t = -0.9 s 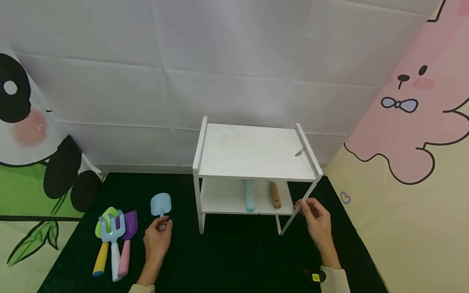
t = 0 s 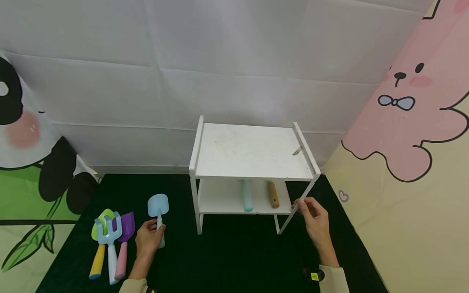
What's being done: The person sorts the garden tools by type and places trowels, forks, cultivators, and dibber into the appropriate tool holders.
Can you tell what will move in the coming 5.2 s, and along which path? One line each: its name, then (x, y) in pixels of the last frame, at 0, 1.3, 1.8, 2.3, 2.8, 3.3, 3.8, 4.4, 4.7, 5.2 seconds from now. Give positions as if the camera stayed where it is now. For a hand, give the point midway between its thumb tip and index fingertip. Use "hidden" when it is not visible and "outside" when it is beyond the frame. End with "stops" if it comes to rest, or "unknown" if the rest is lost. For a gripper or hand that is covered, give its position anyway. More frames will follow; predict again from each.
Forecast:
light blue toy shovel: (159, 215) (159, 216) (161, 220) (161, 220) (161, 221) (162, 222) (163, 227) (168, 231) (173, 233) (188, 234)

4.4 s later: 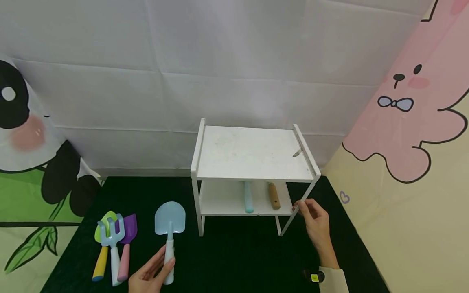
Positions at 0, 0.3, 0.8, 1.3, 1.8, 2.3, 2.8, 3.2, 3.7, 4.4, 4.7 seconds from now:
light blue toy shovel: (170, 233) (175, 234) (190, 235) (205, 228) (221, 220) (234, 203) (247, 185) (253, 177) (258, 172) (263, 168) (266, 164)
left hand: (163, 248) (168, 249) (182, 250) (197, 246) (211, 239) (223, 226) (236, 210) (242, 200) (249, 190) (255, 180) (259, 175)

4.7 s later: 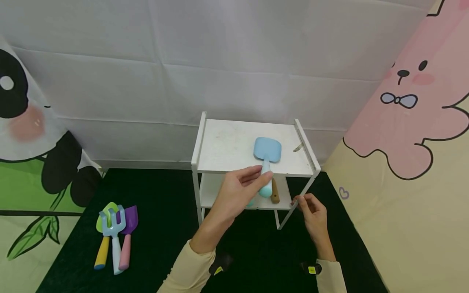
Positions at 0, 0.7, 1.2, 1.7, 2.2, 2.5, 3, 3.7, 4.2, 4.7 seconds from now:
light blue toy shovel: (267, 160) (270, 151) (274, 143) (276, 141) (281, 138) stops
left hand: (259, 170) (267, 158) (273, 150) (283, 158) (285, 161) (285, 158) (279, 153) (274, 165) (266, 175) (254, 184)

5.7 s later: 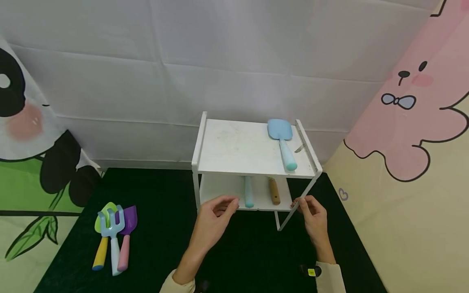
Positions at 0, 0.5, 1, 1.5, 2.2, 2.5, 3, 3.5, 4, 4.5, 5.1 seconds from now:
left hand: (232, 199) (219, 206) (205, 213) (193, 217) (175, 222) (167, 223) (157, 228) (145, 229) (129, 234) (121, 237) (121, 245)

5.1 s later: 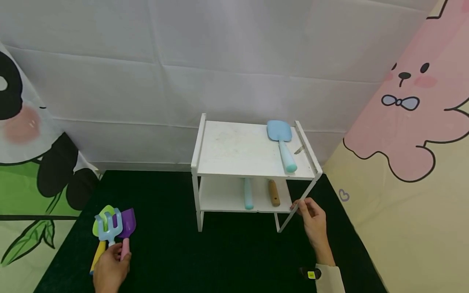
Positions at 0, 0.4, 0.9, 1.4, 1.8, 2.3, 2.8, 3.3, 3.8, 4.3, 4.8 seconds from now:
purple shovel with pink handle: (126, 235) (127, 235) (128, 235) (134, 236) (140, 237) (143, 240) (149, 242) (153, 243) (159, 245) (164, 246) (170, 246)
left hand: (119, 248) (122, 248) (125, 244) (132, 245) (136, 244) (142, 247) (147, 251) (151, 253) (157, 254) (163, 257) (169, 256)

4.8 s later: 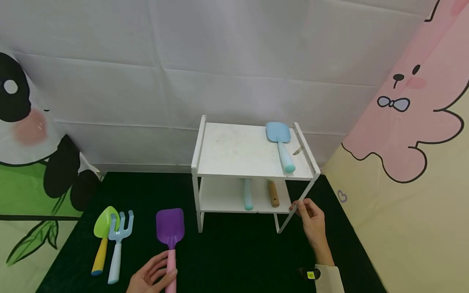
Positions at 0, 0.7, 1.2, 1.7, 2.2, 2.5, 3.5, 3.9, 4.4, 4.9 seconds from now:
purple shovel with pink handle: (171, 245) (186, 242) (198, 235) (210, 224) (222, 211) (227, 201) (235, 171) (237, 163) (240, 158) (245, 153)
left hand: (170, 256) (181, 256) (194, 248) (203, 238) (214, 228) (220, 217) (230, 186) (232, 176) (237, 167) (242, 157)

